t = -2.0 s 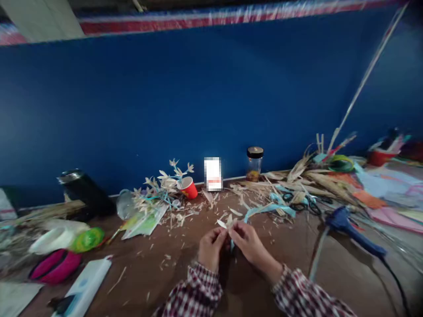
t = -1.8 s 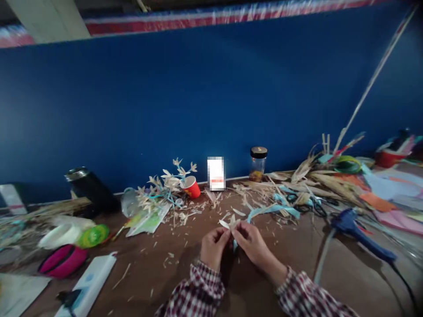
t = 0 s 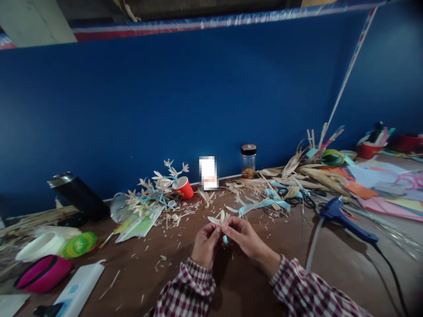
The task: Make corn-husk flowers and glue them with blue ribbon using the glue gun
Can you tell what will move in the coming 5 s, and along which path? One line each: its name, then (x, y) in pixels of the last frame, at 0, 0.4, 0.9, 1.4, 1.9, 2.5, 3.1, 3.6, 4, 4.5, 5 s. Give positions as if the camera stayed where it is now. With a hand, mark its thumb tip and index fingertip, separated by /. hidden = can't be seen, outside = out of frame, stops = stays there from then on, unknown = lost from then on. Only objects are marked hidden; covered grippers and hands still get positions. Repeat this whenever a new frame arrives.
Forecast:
short light-blue ribbon strip: (225, 240) (226, 241) (226, 240) (225, 239) (223, 236) (224, 237) (231, 249) stops
left hand: (221, 227)/(221, 232) (223, 231)/(226, 232) (222, 228)/(223, 232) (221, 227)/(220, 229) (220, 226)/(221, 225) stops

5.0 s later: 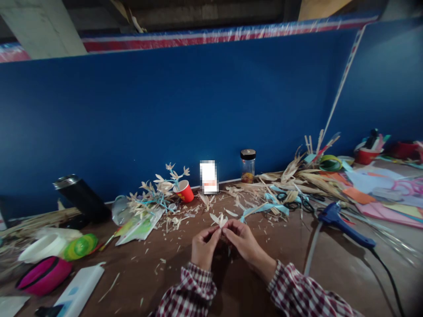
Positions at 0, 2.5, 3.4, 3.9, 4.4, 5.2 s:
corn-husk flower: (219, 221) (206, 218) (206, 217) (212, 218) (215, 220) (215, 220)
short light-blue ribbon strip: (229, 250) (235, 235) (233, 243) (237, 255) stops
single corn-husk petal: hidden hidden (230, 201) (226, 220) stops
left hand: (219, 230)/(220, 227) (209, 223)/(210, 224) (208, 223)/(208, 222) (213, 225)/(214, 224) (216, 227)/(218, 228) (217, 227)/(218, 230)
right hand: (223, 228)/(224, 232) (249, 214)/(247, 219) (230, 207)/(230, 202) (226, 224)/(226, 224) (226, 228)/(230, 229) (228, 226)/(229, 222)

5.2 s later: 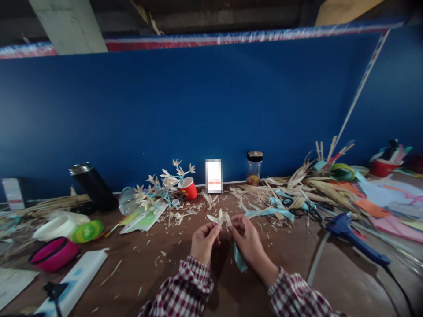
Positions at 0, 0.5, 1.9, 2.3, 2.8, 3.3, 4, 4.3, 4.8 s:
corn-husk flower: (217, 218) (221, 220) (222, 220) (222, 221) stops
right hand: (231, 225)/(231, 221) (228, 228)/(225, 226) (230, 228)/(227, 230) (228, 228)/(227, 229) (229, 229)/(228, 229) (230, 231)/(227, 230) (230, 230)/(227, 230) (229, 229)/(228, 230) (231, 228)/(232, 229)

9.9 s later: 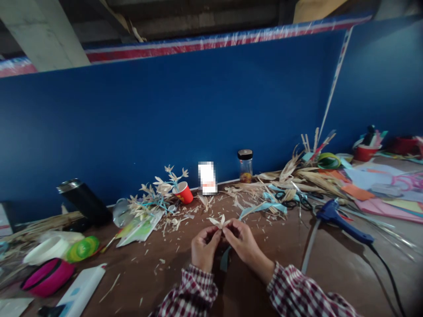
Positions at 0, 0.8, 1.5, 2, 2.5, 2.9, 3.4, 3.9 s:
short light-blue ribbon strip: (225, 258) (225, 257) (224, 249) stops

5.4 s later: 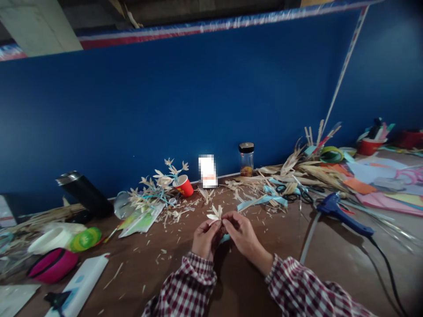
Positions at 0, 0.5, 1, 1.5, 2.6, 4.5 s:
short light-blue ribbon strip: (224, 240) (224, 241) (224, 241) (225, 239) (226, 238) (234, 245)
right hand: (224, 220)/(222, 220) (225, 221)/(224, 223) (225, 221)/(223, 221) (226, 220)/(223, 220) (227, 218)/(225, 221) (240, 235)/(237, 226)

